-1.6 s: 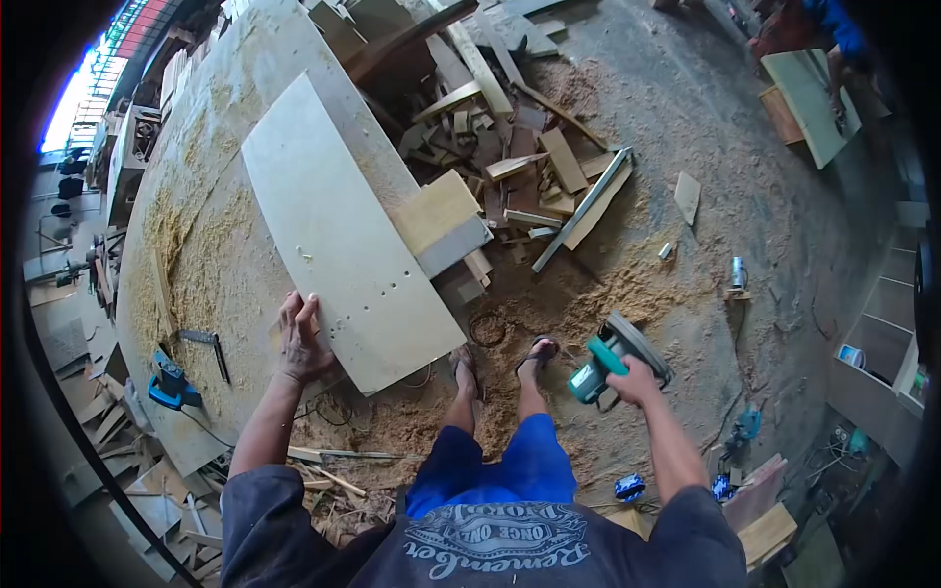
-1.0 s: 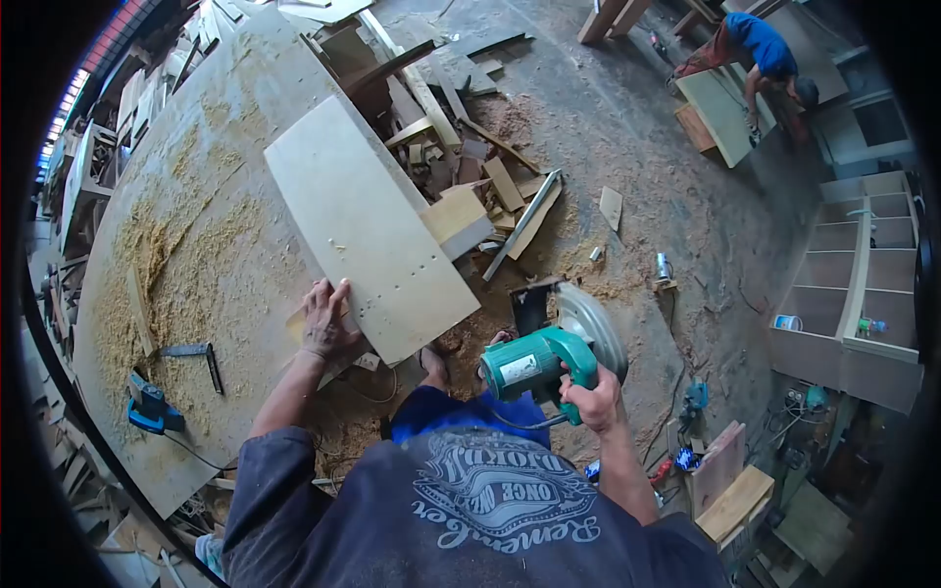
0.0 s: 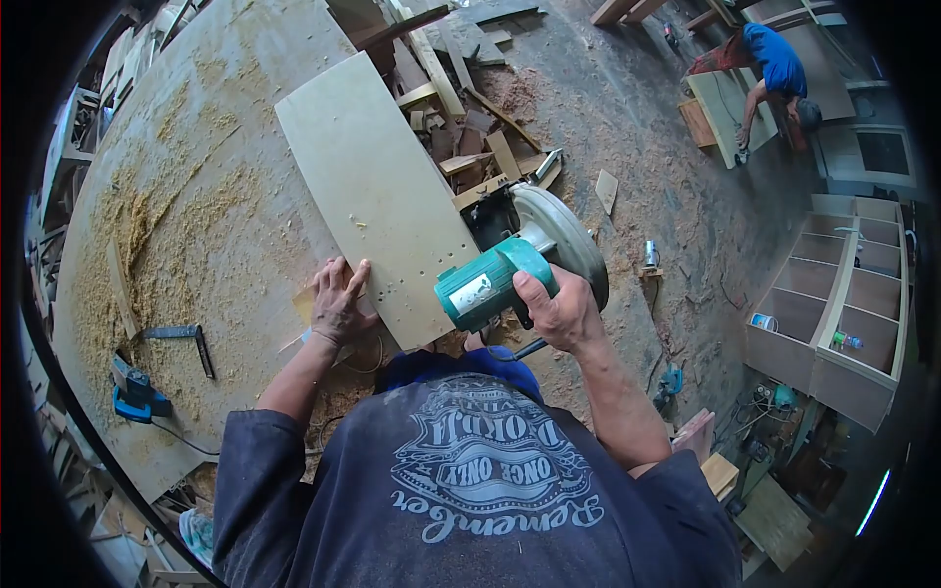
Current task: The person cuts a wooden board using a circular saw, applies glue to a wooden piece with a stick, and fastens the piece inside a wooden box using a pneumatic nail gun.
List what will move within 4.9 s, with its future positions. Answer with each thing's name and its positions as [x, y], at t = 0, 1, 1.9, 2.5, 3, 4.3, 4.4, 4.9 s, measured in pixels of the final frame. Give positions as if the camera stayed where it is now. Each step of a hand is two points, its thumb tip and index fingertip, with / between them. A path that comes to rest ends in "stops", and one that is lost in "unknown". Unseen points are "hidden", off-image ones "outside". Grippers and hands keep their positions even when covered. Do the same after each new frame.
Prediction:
green circular saw: [522, 269] [497, 232] [484, 203] [471, 179] [590, 324] [608, 427] [602, 431] [610, 417]
plywood cutting jig with crossbar: [376, 198] [365, 192] [367, 191] [368, 196] [372, 221] [212, 150] stops
yellowish wooden board: [304, 304] [304, 304] [304, 304] [304, 304] [304, 304] [304, 304] [304, 304] [338, 164]
left hand: [380, 313]/[365, 263] [379, 312]/[365, 261] [378, 311]/[365, 259] [382, 311]/[366, 260] [380, 305]/[361, 256] [275, 184]/[267, 156] [389, 202]/[356, 161] [322, 124]/[317, 129]
right hand: [519, 275]/[525, 295] [490, 226]/[503, 245] [472, 189]/[485, 214] [445, 151]/[474, 189] [610, 317]/[597, 329] [642, 415]/[623, 428] [638, 419]/[618, 433] [632, 401]/[619, 417]

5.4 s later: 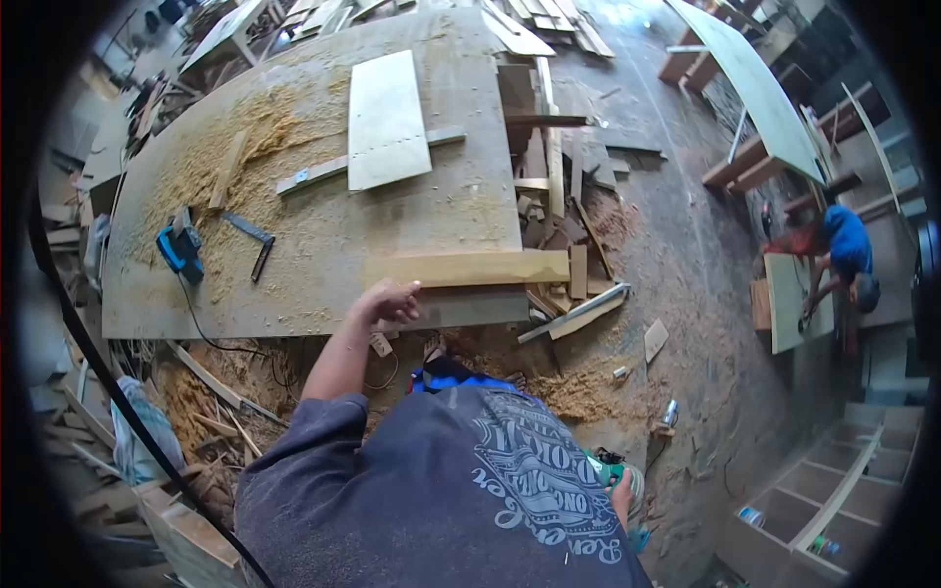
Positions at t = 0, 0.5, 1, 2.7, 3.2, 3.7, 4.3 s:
green circular saw: [613, 473] [592, 498] hidden hidden [558, 496] [548, 484] [593, 400]
plywood cutting jig with crossbar: [388, 121] [376, 117] [394, 151] [372, 244] [390, 238] [437, 235] [470, 237]
yellowish wooden board: [468, 269] [554, 254] stops
left hand: [417, 287]/[414, 304] [340, 184]/[337, 166] [361, 210]/[359, 192] [364, 299]/[355, 280] [386, 286]/[357, 248] [423, 281]/[409, 240] [451, 263]/[420, 241]
right hand: [630, 466]/[613, 479] [606, 478]/[586, 492] [543, 519]/[523, 528] unknown

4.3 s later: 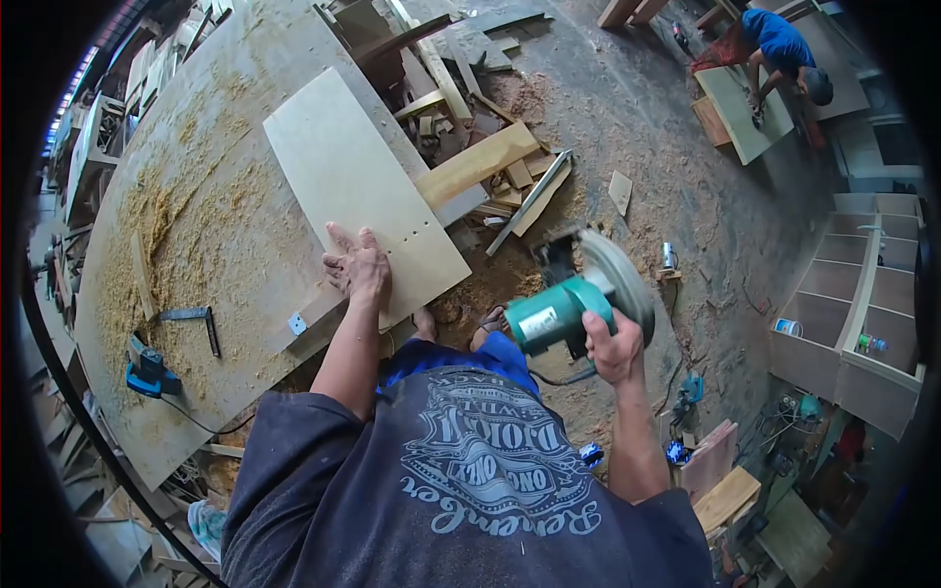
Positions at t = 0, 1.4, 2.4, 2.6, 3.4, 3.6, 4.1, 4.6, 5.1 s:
green circular saw: [581, 301] [472, 230] [475, 231] [474, 231] [466, 223] [466, 220] [462, 213] [443, 189] [437, 172]
plywood cutting jig with crossbar: [363, 198] [349, 194] [347, 192] [348, 194] [345, 187] [343, 183] stops
left hand: [367, 231]/[326, 228] [363, 229]/[335, 248] [366, 234]/[334, 243] [367, 231]/[333, 242] [366, 230]/[316, 242] stops
right hand: [589, 315]/[586, 321] [456, 226]/[478, 242] [455, 222]/[476, 250] [454, 226]/[474, 245] [445, 233]/[470, 251] [444, 231]/[468, 254] [438, 218]/[464, 238] [415, 193]/[444, 216] [404, 174]/[434, 196]

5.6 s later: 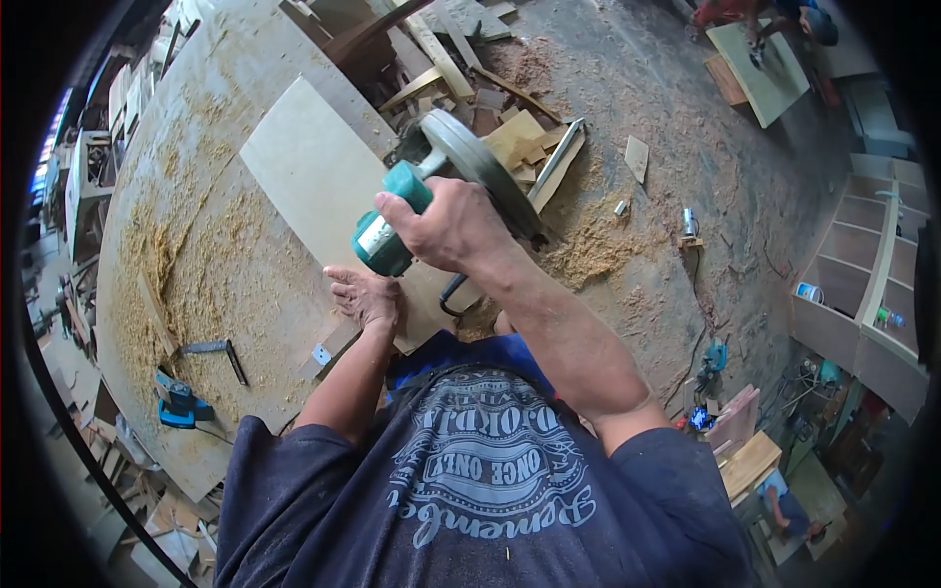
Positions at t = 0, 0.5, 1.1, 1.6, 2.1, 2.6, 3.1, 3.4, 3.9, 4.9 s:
green circular saw: [438, 191] [565, 196] [599, 262] [562, 254] stops
plywood cutting jig with crossbar: [331, 198] [357, 209] [311, 197] [336, 207] [363, 218] [340, 246] [212, 224] [200, 236] hidden hidden
yellowish wooden board: [510, 141] [510, 141] [510, 141] [510, 141] [510, 141] [510, 141] [510, 141] [398, 277] [508, 494] outside
left hand: [388, 272]/[323, 271] [370, 255]/[321, 273] [343, 296]/[321, 274] [339, 278]/[319, 273] [363, 263]/[328, 270] [359, 337]/[340, 310] [227, 284]/[210, 274] [390, 265]/[366, 220] [464, 457]/[477, 444] [560, 583]/[549, 581]
right hand: [387, 200]/[419, 211] [565, 210]/[548, 225] [565, 265]/[571, 268] [536, 256]/[538, 257] [524, 322]/[526, 324] [477, 304]/[461, 298] [472, 386]/[477, 371] [489, 463]/[486, 462] [447, 489]/[447, 489] outside/[548, 585]

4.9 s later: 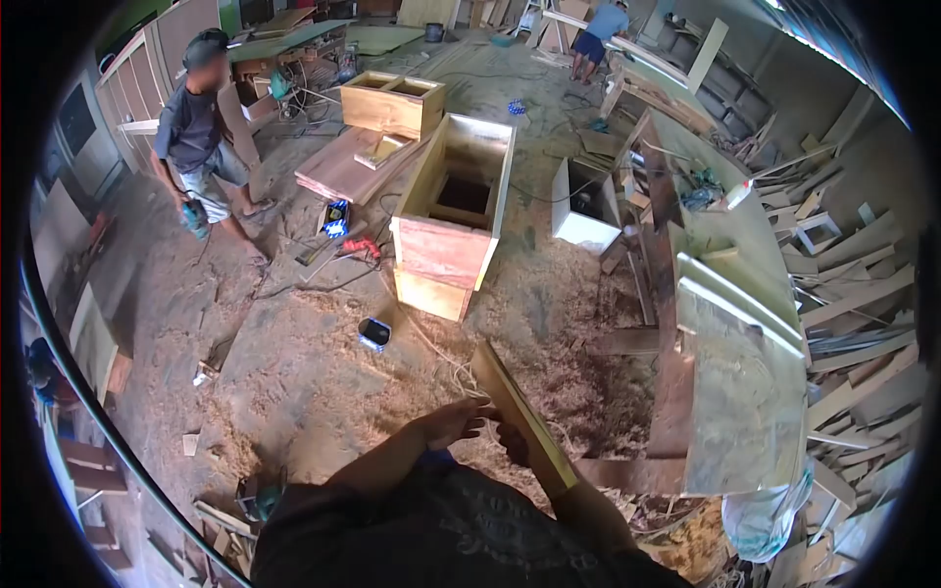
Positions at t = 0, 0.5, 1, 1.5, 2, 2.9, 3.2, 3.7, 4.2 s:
yellowish wooden board: [522, 419] [563, 264] [519, 193] [467, 170] [464, 167] [464, 124] [483, 132] [482, 137] [489, 108]
left hand: [473, 396]/[492, 405] [545, 249]/[548, 252] [518, 180]/[518, 185] [463, 157]/[460, 165] [462, 152]/[457, 163] [466, 113]/[466, 116] [476, 121]/[479, 126] [475, 124]/[472, 133] [479, 104]/[482, 114]
right hand: [522, 403]/[490, 414] [590, 310]/[577, 311] [607, 226]/[597, 236] [623, 232]/[620, 241] [619, 209]/[617, 216] [603, 195]/[601, 200] [597, 174]/[595, 177] [556, 143]/[558, 145] [546, 132]/[546, 134]

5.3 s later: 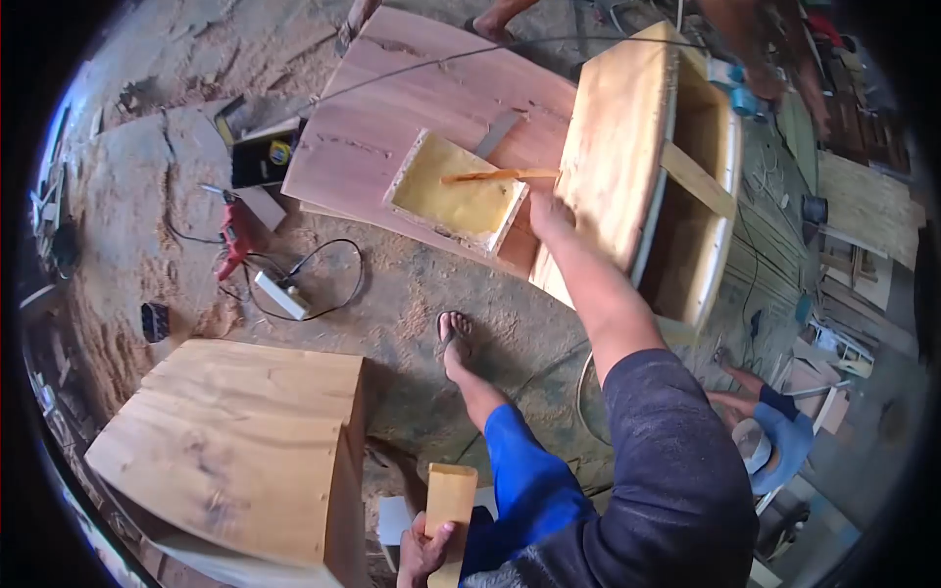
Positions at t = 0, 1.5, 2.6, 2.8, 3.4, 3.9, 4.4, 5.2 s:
yellowish wooden board: [447, 522] [425, 501] outside hidden hidden hidden hidden hidden
wooden glue stick: [500, 175] [499, 208] [604, 482] outside hidden hidden hidden hidden
left hand: [450, 524]/[448, 520] [425, 498]/[427, 492] outside unknown
right hand: [538, 200]/[537, 204] [522, 244]/[525, 240] [659, 566]/[619, 565] outside unknown

